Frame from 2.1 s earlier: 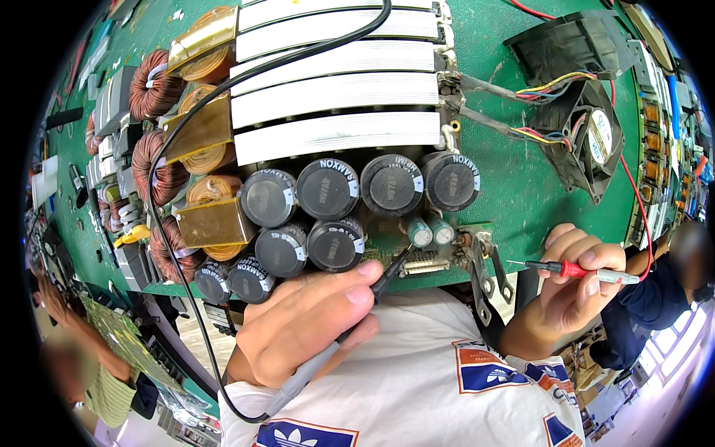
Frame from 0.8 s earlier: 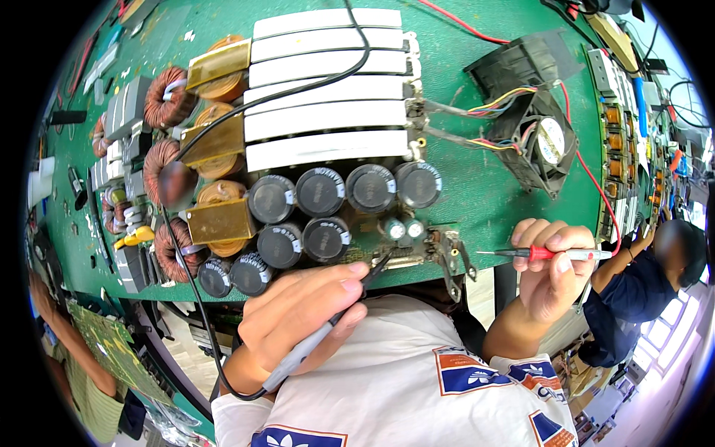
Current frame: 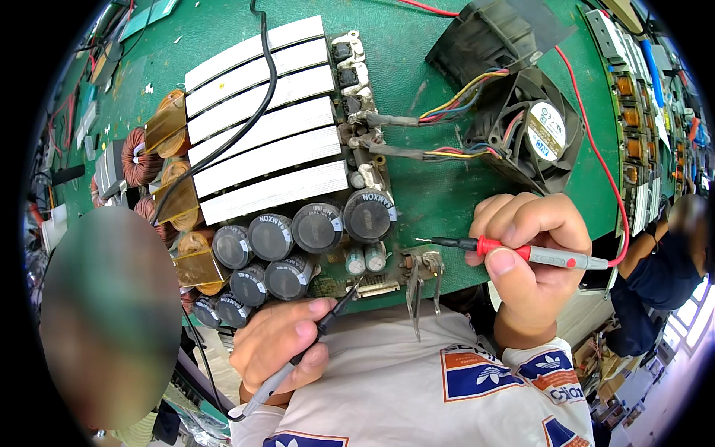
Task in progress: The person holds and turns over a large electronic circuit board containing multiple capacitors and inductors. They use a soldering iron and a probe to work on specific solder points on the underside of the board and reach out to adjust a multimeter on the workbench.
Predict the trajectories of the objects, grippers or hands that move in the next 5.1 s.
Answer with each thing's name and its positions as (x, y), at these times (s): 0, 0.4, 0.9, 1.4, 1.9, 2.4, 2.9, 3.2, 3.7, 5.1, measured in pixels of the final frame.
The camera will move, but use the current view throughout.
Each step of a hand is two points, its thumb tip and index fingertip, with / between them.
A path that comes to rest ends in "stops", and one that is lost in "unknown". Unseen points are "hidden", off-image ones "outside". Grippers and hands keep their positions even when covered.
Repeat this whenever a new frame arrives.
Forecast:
black and gray multimeter probe: (293, 362) (297, 360) (303, 362) (303, 363) (313, 355) stops
red and gray multimeter probe: (521, 253) (505, 253) (495, 273) stops
left hand: (329, 357)/(304, 318) (317, 360)/(285, 346) (310, 383)/(287, 355) (313, 387)/(285, 356) (325, 381)/(295, 354) (327, 374)/(295, 354) (327, 369)/(294, 351) (323, 370)/(294, 353) (322, 369)/(292, 349) (316, 379)/(294, 345)
right hand: (487, 256)/(507, 236) (523, 277)/(478, 234) (459, 269)/(468, 245) (451, 275)/(459, 252) (453, 272)/(459, 245) (457, 278)/(456, 245) (459, 279)/(458, 248) (460, 286)/(458, 250) (458, 276)/(460, 251) (455, 270)/(463, 251)

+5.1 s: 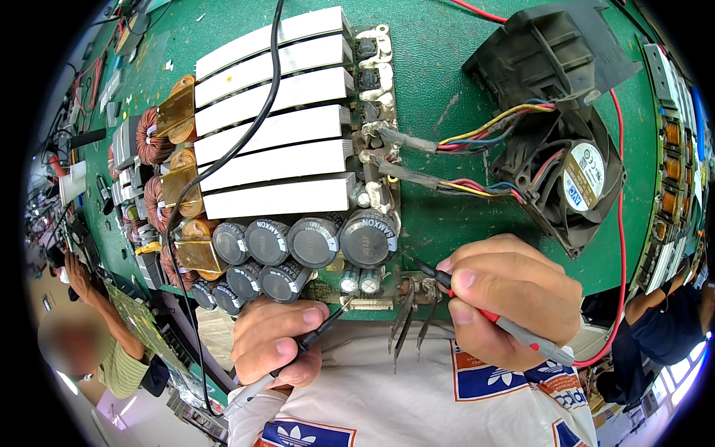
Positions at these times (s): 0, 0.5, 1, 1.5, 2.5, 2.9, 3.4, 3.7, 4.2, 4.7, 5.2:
left hand: (296, 374)/(280, 341) (297, 371)/(278, 341) (296, 368)/(279, 341) (298, 364)/(279, 342) (297, 368)/(280, 342) (299, 369)/(279, 341) (300, 366)/(279, 342) (298, 372)/(279, 341) (298, 372)/(280, 339) (309, 359)/(280, 343) (311, 360)/(283, 344)

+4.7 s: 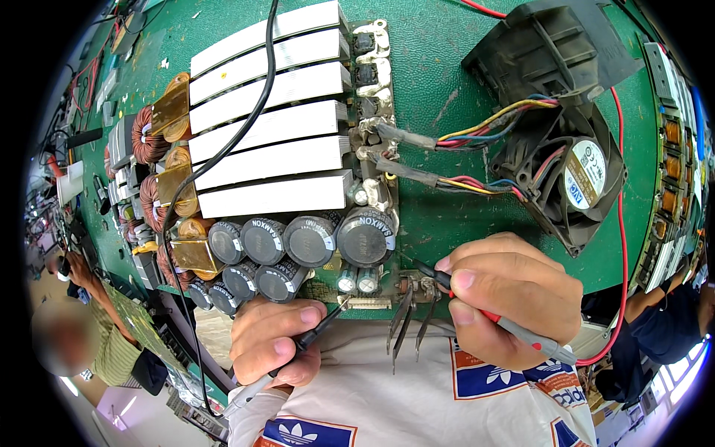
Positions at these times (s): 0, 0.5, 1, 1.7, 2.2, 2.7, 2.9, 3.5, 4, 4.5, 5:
black and gray multimeter probe: (292, 354) (293, 352) (296, 357) (335, 363) (344, 355) (344, 357) (344, 360) (342, 361) (343, 357) (345, 359) (338, 366)
red and gray multimeter probe: (495, 317) (496, 313) (514, 309) (552, 292) stops
left hand: (305, 359)/(276, 343) (308, 360)/(279, 344) (315, 367)/(284, 338) (369, 342)/(356, 322) (366, 326)/(360, 317) (370, 323)/(359, 315) (372, 323)/(361, 316) (371, 333)/(362, 310) (368, 337)/(361, 312) (368, 337)/(362, 313) (360, 342)/(361, 321)
right hand: (456, 297)/(463, 284) (459, 295)/(464, 281) (467, 298)/(478, 274) (549, 294)/(538, 258) unknown

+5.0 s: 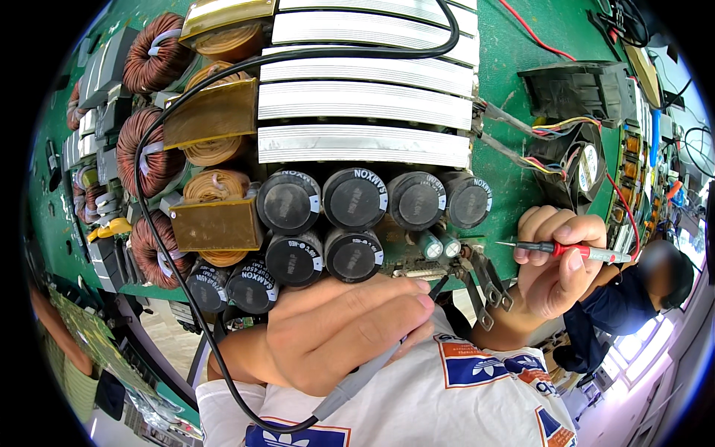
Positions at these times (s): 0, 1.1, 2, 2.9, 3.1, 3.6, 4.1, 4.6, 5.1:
black and gray multimeter probe: (387, 353) (393, 367) (390, 359) (377, 341) (380, 342) (381, 375) (372, 378) (372, 382) (374, 367)
red and gray multimeter probe: (571, 250) (571, 252) (571, 251) (562, 256) (564, 257) (557, 269) (552, 271) (554, 270) (560, 264)
left hand: (398, 325)/(416, 296) (423, 321)/(421, 304) (405, 307)/(422, 299) (412, 315)/(415, 296) (412, 313)/(420, 296) (399, 316)/(420, 308) (404, 318)/(414, 308) (404, 319)/(412, 312) (405, 305)/(419, 300)
right hand: (577, 257)/(566, 231) (578, 259)/(565, 233) (576, 258)/(565, 232) (549, 255)/(544, 242) (539, 255)/(539, 241) (527, 265)/(530, 253) (518, 268)/(524, 254) (523, 267)/(525, 254) (538, 256)/(535, 254)

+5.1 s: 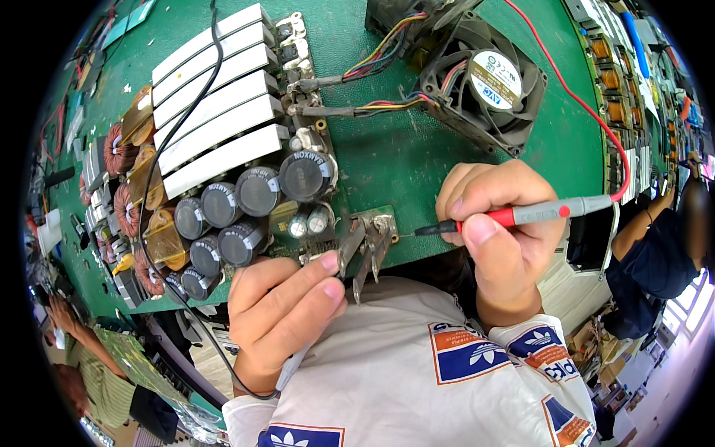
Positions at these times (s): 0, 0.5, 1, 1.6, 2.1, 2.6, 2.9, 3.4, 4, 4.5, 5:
black and gray multimeter probe: (305, 351) (318, 342) (315, 342) (243, 354) (251, 356) (245, 356) (236, 353) (232, 352) (241, 352) stops
red and gray multimeter probe: (505, 218) (518, 206) (514, 189) (523, 194) (514, 198) (512, 189) (520, 189) (521, 192) (519, 202) (517, 208) (521, 211)
left hand: (344, 293)/(334, 285) (344, 284)/(340, 278) (344, 275)/(345, 270) (273, 336)/(252, 318) (277, 324)/(250, 322) (268, 329)/(243, 325) (258, 335)/(231, 326) (254, 334)/(225, 328) (262, 326)/(229, 327) (262, 317)/(230, 321) (258, 317)/(229, 320)
right hand: (467, 214)/(463, 213) (492, 202)/(480, 192) (485, 180)/(472, 167) (503, 189)/(489, 171) (511, 197)/(492, 173) (509, 190)/(490, 164) (512, 192)/(496, 163) (513, 195)/(497, 165) (514, 209)/(495, 179) (516, 218)/(496, 187) (518, 219)/(498, 188)

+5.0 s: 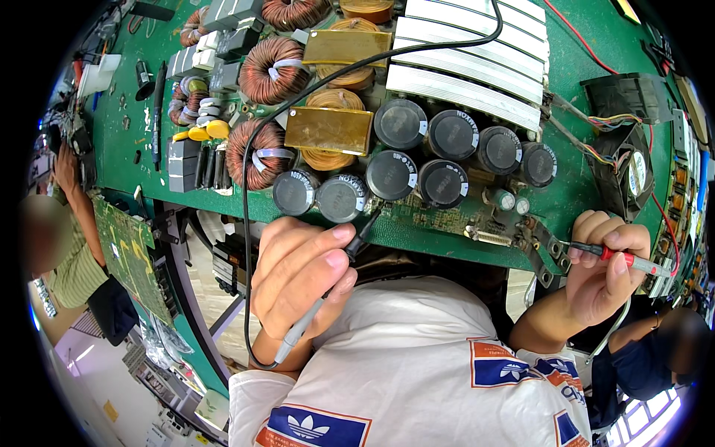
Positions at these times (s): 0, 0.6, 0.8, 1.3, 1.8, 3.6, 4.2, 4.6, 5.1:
black and gray multimeter probe: (324, 296) (326, 299) (327, 297) (328, 299) (327, 300) (342, 293) (387, 320) stops
left hand: (354, 265)/(343, 255) (353, 274)/(340, 253) (355, 268)/(343, 256) (355, 269)/(344, 258) (357, 269)/(345, 256) (371, 264)/(361, 255) (417, 298)/(409, 284) stops
right hand: (623, 262)/(614, 238) (622, 260)/(613, 236) (622, 259)/(612, 236) (622, 258)/(611, 236) (622, 258)/(612, 234) (619, 258)/(611, 234) (621, 270)/(615, 244) (621, 276)/(616, 250) (624, 279)/(617, 251)

